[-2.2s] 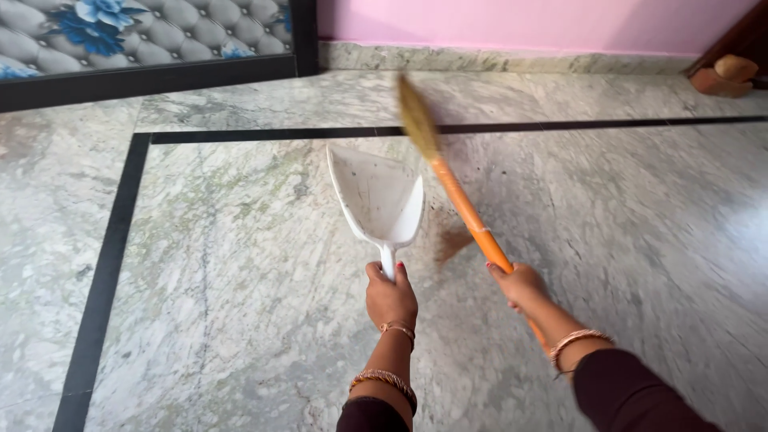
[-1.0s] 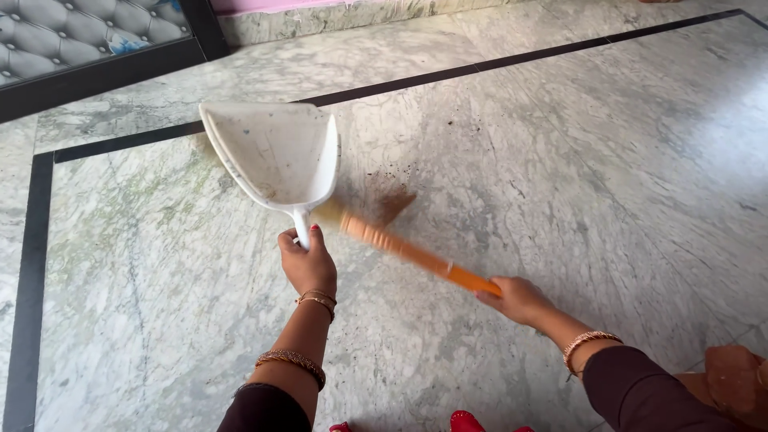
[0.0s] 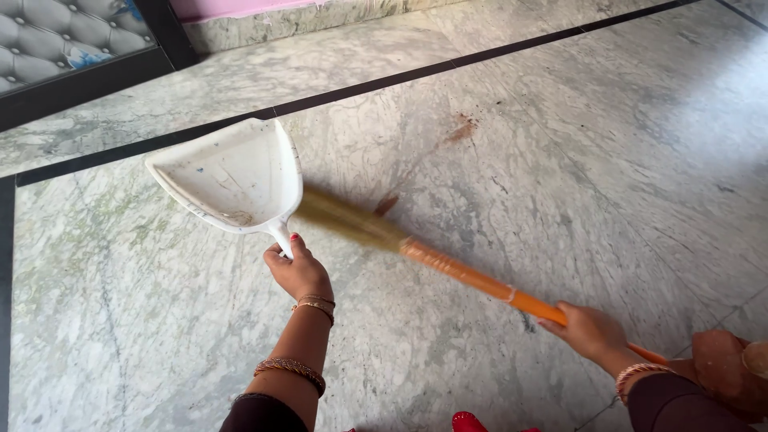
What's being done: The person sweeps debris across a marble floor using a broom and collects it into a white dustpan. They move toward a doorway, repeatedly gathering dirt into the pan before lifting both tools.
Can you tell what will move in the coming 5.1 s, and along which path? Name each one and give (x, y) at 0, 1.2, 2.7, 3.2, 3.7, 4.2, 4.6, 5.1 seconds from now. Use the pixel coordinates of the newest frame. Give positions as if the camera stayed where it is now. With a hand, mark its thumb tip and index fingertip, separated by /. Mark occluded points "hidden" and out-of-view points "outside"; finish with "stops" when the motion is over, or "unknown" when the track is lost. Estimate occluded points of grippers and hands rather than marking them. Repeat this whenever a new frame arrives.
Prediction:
white plastic dustpan: (234, 180) (299, 188) (399, 127) (465, 178) (468, 177) (469, 185) (466, 183) (481, 105)
grass broom with orange handle: (438, 262) (516, 238) (391, 300) (496, 249) (520, 241) (703, 305) (631, 210) (588, 155)
left hand: (293, 235)/(290, 244) (328, 249)/(322, 256) (374, 198)/(363, 200) (434, 237)/(426, 239) (436, 235)/(428, 237) (426, 246)/(417, 243) (426, 243)/(416, 241) (439, 160)/(430, 162)
right hand: (536, 323)/(559, 328) (568, 330)/(589, 359) (494, 375)/(512, 376) (551, 344)/(564, 364) (561, 346)/(566, 373) (611, 298)/(574, 284) (624, 245)/(592, 260) (591, 196)/(565, 222)

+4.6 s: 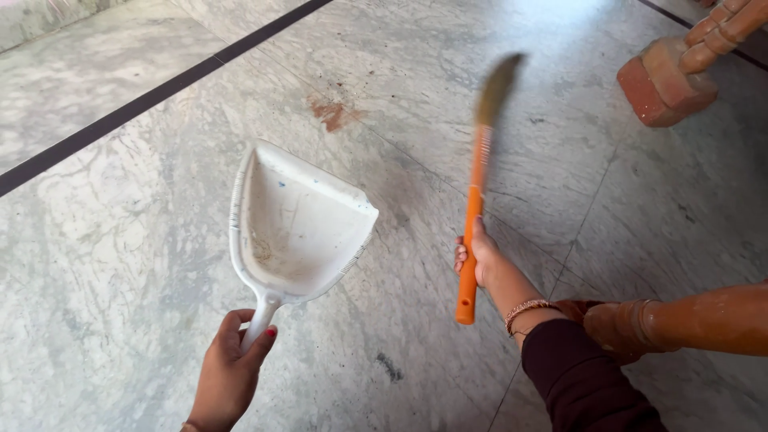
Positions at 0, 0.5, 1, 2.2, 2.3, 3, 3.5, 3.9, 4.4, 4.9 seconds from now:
white plastic dustpan: (298, 226) (267, 132) (228, 106) (183, 128) (177, 131) (64, 164) (141, 155) (128, 162) (174, 163) (181, 157)
grass broom with orange handle: (478, 178) (419, 140) (424, 302) (205, 204) (110, 243) (219, 156) (114, 255) (314, 135) (282, 203) (388, 159)
left hand: (273, 328)/(263, 324) (240, 224)/(233, 225) (228, 198)/(225, 201) (197, 224)/(192, 228) (189, 229)/(183, 232) (104, 254)/(102, 261) (173, 236)/(168, 242) (162, 240)/(159, 247) (215, 229)/(211, 236) (211, 228)/(208, 233)
right hand: (483, 214)/(461, 240) (437, 184)/(423, 219) (367, 273)/(340, 292) (240, 330)/(248, 343) (210, 361)/(226, 357) (233, 208)/(251, 229) (246, 301)/(272, 288) (342, 190)/(366, 203) (367, 241)/(386, 235) (446, 233)/(465, 248)

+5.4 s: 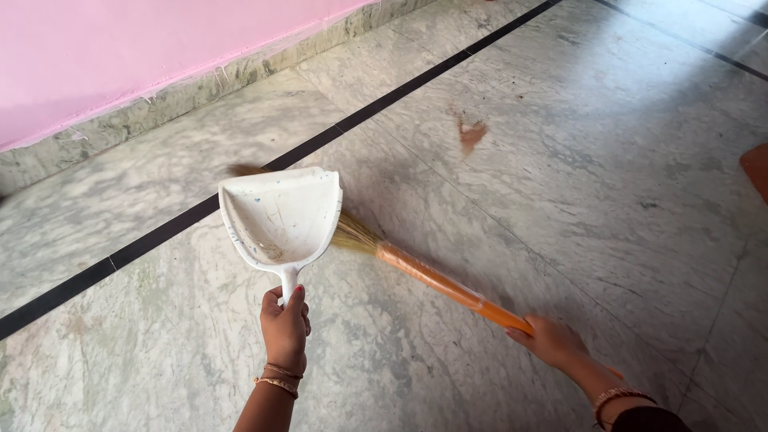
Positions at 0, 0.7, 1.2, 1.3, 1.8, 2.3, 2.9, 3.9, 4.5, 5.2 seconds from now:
white plastic dustpan: (282, 222) (287, 215) (271, 130) (280, 119) (386, 111) (399, 93) (331, 113) (213, 105) (208, 119) (214, 131)
grass broom with orange handle: (414, 268) (361, 235) (413, 190) (435, 188) (306, 244) (416, 178) (300, 173) (321, 140) (315, 139) (444, 128)
left hand: (300, 286)/(298, 290) (302, 282)/(297, 286) (285, 201)/(278, 207) (291, 196)/(283, 201) (380, 173)/(366, 172) (400, 158)/(387, 153) (344, 174)/(334, 171) (227, 175)/(212, 176) (218, 184)/(205, 187) (224, 190)/(210, 192)
right hand: (504, 328)/(526, 340) (414, 298)/(426, 309) (425, 246)/(430, 266) (428, 240)/(430, 261) (406, 282)/(422, 277) (464, 245)/(484, 259) (376, 222)/(395, 221) (322, 172)/(312, 195) (310, 180)/(301, 202) (440, 167)/(441, 192)

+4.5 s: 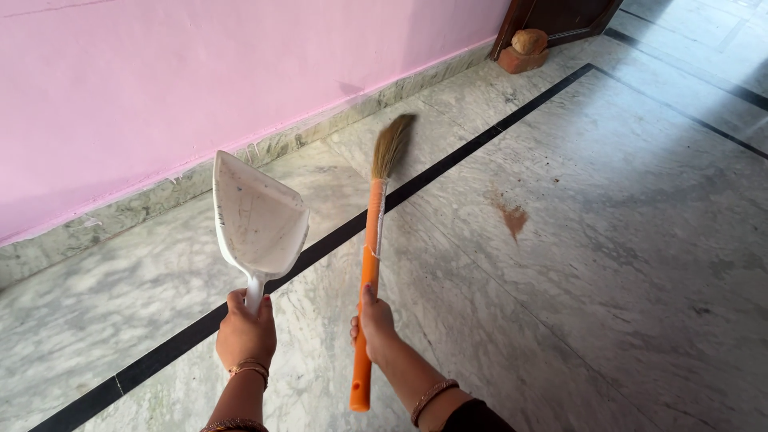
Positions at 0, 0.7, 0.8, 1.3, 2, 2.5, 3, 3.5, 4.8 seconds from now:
white plastic dustpan: (258, 221) (262, 232) (280, 225) (362, 229) (423, 237) (408, 232) (398, 231) (383, 228) (451, 170)
grass broom with orange handle: (372, 240) (505, 224) (499, 215) (535, 243) (545, 306) (568, 245) (489, 268) (504, 227) (445, 270)
left hand: (265, 298)/(249, 298) (270, 303)/(253, 303) (288, 297)/(270, 296) (355, 297)/(337, 293) (421, 303)/(407, 306) (424, 289)/(410, 296) (415, 288)/(402, 294) (401, 285)/(387, 293) (436, 218)/(420, 220)
right hand: (366, 287)/(355, 313) (502, 267)/(503, 294) (512, 273)/(520, 299) (570, 302)/(588, 328) (648, 388)/(668, 420) (602, 320)/(606, 349) (568, 325)/(585, 344) (554, 295)/(563, 313) (520, 316)/(537, 322)

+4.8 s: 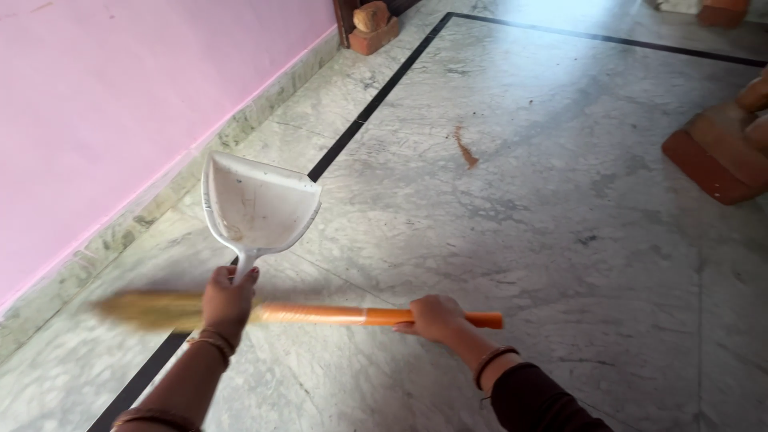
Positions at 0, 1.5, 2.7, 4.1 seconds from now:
white plastic dustpan: (257, 206) (358, 208) (362, 207) (359, 201)
grass broom with orange handle: (298, 314) (671, 352) (553, 214) (514, 222)
left hand: (256, 269)/(246, 275) (360, 261)/(345, 263) (363, 259)/(349, 261) (355, 257)/(344, 259)
right hand: (393, 330)/(420, 324) (567, 330)/(539, 334) (568, 273)/(566, 292) (485, 276)/(479, 291)

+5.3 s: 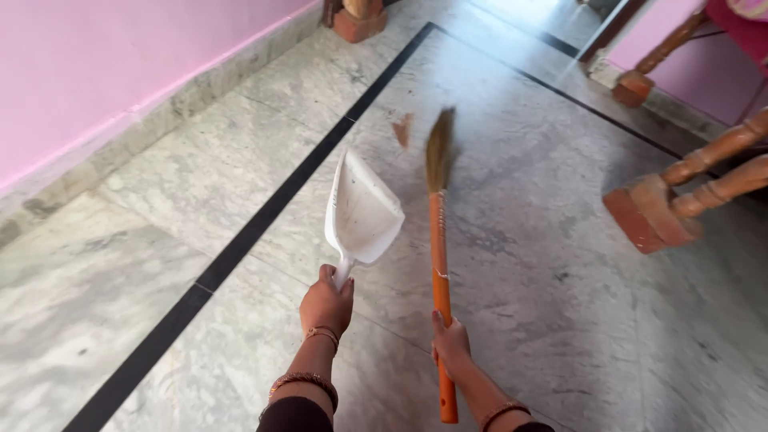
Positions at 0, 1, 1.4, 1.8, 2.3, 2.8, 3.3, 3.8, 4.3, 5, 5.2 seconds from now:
white plastic dustpan: (360, 214) (255, 232) (202, 209) (214, 207) (232, 202) (261, 172) (286, 121) (348, 124) (362, 119) (390, 133) (406, 127)
grass broom with orange handle: (439, 246) (334, 190) (305, 195) (343, 192) (396, 172) (439, 190) (348, 165) (387, 192) (402, 230) (472, 199) (474, 194)
left hand: (350, 280)/(337, 277) (231, 309)/(211, 311) (199, 295)/(182, 304) (205, 292)/(188, 301) (229, 277)/(208, 284) (257, 254)/(234, 261) (284, 195)/(256, 199) (337, 181)/(316, 187) (353, 179)/(335, 181) (374, 184)/(357, 184) (386, 178)/(370, 176)
right hand: (433, 309)/(432, 321) (352, 248)/(363, 265) (311, 239)/(312, 261) (366, 243)/(380, 262) (428, 226)/(439, 242) (466, 252)/(482, 274) (377, 228)/(384, 254) (427, 253)/(440, 271) (478, 275)/(487, 283) (510, 263)/(518, 276) (509, 265)/(516, 284)

